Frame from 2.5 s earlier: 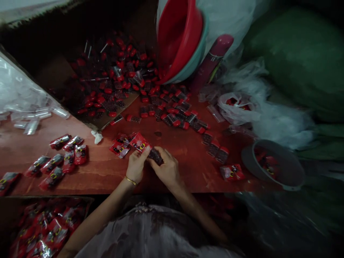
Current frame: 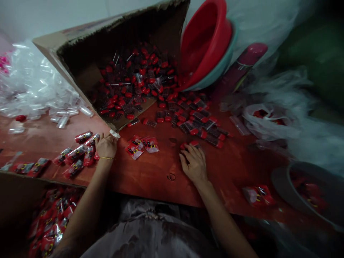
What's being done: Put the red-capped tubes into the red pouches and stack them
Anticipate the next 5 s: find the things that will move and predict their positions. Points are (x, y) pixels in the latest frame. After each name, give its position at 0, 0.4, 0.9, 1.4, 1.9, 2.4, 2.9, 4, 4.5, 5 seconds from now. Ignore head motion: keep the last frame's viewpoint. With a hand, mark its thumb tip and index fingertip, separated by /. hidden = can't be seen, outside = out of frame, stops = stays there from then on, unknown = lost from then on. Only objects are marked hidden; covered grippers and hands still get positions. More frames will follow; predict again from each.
red printed pouch: (151, 145) (151, 145) (161, 145) (160, 152) (162, 151) (160, 152) (163, 153) (159, 147) stops
red-capped clear tube: (185, 148) (185, 147) (190, 150) (190, 150) (190, 150) (186, 151) (174, 170) (172, 160) (173, 159) hidden
left hand: (115, 137)/(115, 137) (152, 147)/(151, 141) (157, 147)/(158, 141) (163, 154)/(162, 154) (164, 152)/(160, 153) (158, 149)/(153, 154) (160, 150)/(157, 155) (166, 155)/(166, 154) (167, 155)/(167, 156) (166, 155)/(168, 160)
right hand: (181, 155)/(180, 152) (182, 154)/(180, 152) (167, 151)/(165, 147) (166, 153)/(163, 159) (169, 151)/(167, 161) (186, 156)/(187, 148) (173, 174)/(171, 174) (168, 162)/(168, 165) (170, 161)/(168, 161) (167, 160)/(163, 159)

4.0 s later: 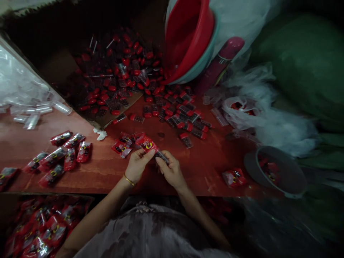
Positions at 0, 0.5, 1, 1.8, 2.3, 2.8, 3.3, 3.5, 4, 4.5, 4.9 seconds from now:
red printed pouch: (147, 144) (148, 144) (147, 146) (83, 154) (44, 184) stops
red-capped clear tube: (186, 140) (186, 140) (186, 140) (180, 139) (163, 143) (166, 147) (166, 147) (166, 147) (166, 147) (171, 146) (170, 149)
red printed pouch: hidden hidden hidden (141, 140) (141, 140) (148, 141) (150, 140) (153, 142) (151, 143) (145, 144) (145, 144)
left hand: (155, 151)/(155, 151) (156, 152)/(156, 152) (154, 151)/(157, 156) (87, 149)/(95, 149) (143, 143)/(142, 136) (145, 143)/(146, 137) (148, 143)/(143, 153) (147, 145)/(145, 149) (151, 145)/(152, 147) (144, 141)/(141, 145) (143, 141)/(141, 145)
right hand: (157, 158)/(157, 160) (159, 157)/(157, 157) (155, 156)/(152, 155) (173, 143)/(177, 137) (163, 149)/(166, 138) (157, 148)/(158, 141) (153, 142)/(152, 152) (158, 141)/(155, 150) (156, 144)/(155, 152) (167, 152)/(174, 138) (170, 152)/(169, 145)

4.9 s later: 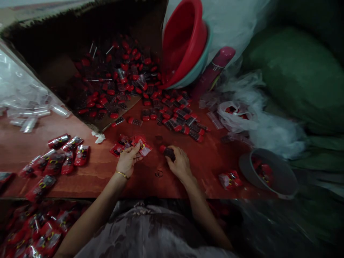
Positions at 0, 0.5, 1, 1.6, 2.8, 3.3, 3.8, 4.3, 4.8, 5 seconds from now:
red-capped clear tube: (168, 152) (161, 164) (159, 164) (159, 158) (154, 155) (151, 150) (154, 152) (165, 150) (170, 144) (170, 144)
red printed pouch: (143, 147) (147, 149) (146, 147) (145, 148) (144, 141) (140, 138) (142, 138) (144, 138) (157, 164) (154, 158)
left hand: (142, 144)/(139, 148) (146, 146)/(144, 152) (146, 145)/(145, 147) (155, 154)/(152, 151) (151, 150)/(154, 153) (145, 145)/(148, 150) unknown
right hand: (168, 155)/(167, 148) (162, 169)/(161, 158) (158, 171)/(158, 158) (157, 164)/(159, 153) (151, 158)/(153, 150) (153, 157)/(151, 157) (157, 157)/(155, 162) (170, 154)/(170, 159) (163, 158)/(161, 162) (163, 156)/(160, 160)

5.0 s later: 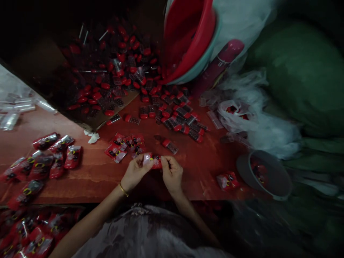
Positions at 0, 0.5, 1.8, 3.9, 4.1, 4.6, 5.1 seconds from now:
red printed pouch: (153, 161) (139, 156) (142, 154) hidden hidden hidden hidden
red printed pouch: hidden hidden hidden (136, 149) (136, 149) (139, 148) (147, 156)
left hand: (153, 161)/(153, 159) (141, 153)/(142, 156) (146, 153)/(146, 155) (22, 156)/(52, 146) (123, 151)/(121, 143) (139, 150)/(141, 145) (150, 160)/(150, 158)
right hand: (162, 159)/(159, 162) (176, 150)/(164, 146) (159, 173)/(157, 170) (181, 138)/(186, 129) (174, 146)/(177, 135) (170, 153)/(170, 144) (154, 162)/(150, 168)

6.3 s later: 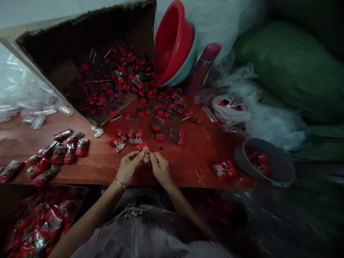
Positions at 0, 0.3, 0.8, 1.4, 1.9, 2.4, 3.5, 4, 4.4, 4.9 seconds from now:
red printed pouch: (145, 153) (148, 154) (145, 157) (146, 155) (144, 155) (146, 156) (140, 138) (144, 137) stops
red-capped clear tube: (176, 139) (176, 139) (176, 139) (176, 139) (176, 139) (176, 139) (174, 151) (161, 153) (158, 152) (157, 148)
left hand: (145, 153)/(144, 154) (149, 157)/(148, 156) (145, 157)/(145, 160) (148, 156)/(146, 159) (145, 157)/(143, 159) (147, 156)/(144, 159) (138, 135)/(138, 140) (143, 135)/(143, 140) (144, 137)/(144, 142) (147, 143)/(146, 142)
right hand: (152, 154)/(152, 164) (155, 156)/(155, 165) (151, 159)/(151, 165) (152, 157)/(151, 164) (151, 156)/(152, 165) (154, 157)/(151, 162) (180, 150)/(184, 152) (163, 153)/(164, 154) (159, 151)/(160, 152) (156, 148)/(155, 149)

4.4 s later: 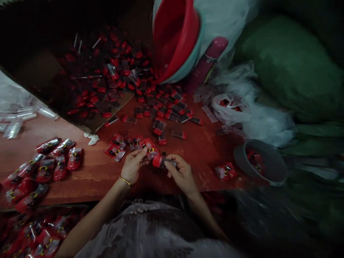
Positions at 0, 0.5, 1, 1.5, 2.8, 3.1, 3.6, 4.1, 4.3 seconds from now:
red printed pouch: (150, 148) (148, 147) (143, 145) (140, 145) hidden hidden hidden hidden hidden
red-capped clear tube: (164, 163) (163, 159) (159, 156) (156, 154) hidden hidden hidden hidden hidden
left hand: (149, 148)/(147, 152) (154, 156)/(151, 152) (144, 152)/(148, 155) (147, 151)/(148, 152) (48, 152)/(71, 144) (139, 146)/(138, 137) (141, 148)/(141, 141) (138, 142)/(140, 139) (139, 144)/(141, 138)
right hand: (166, 162)/(165, 161) (162, 159)/(160, 159) (158, 156)/(157, 156) (156, 157)/(154, 156) (160, 143)/(162, 136) (159, 146)/(161, 139) (158, 147)/(157, 143) (156, 149)/(154, 145) (146, 147)/(143, 145)

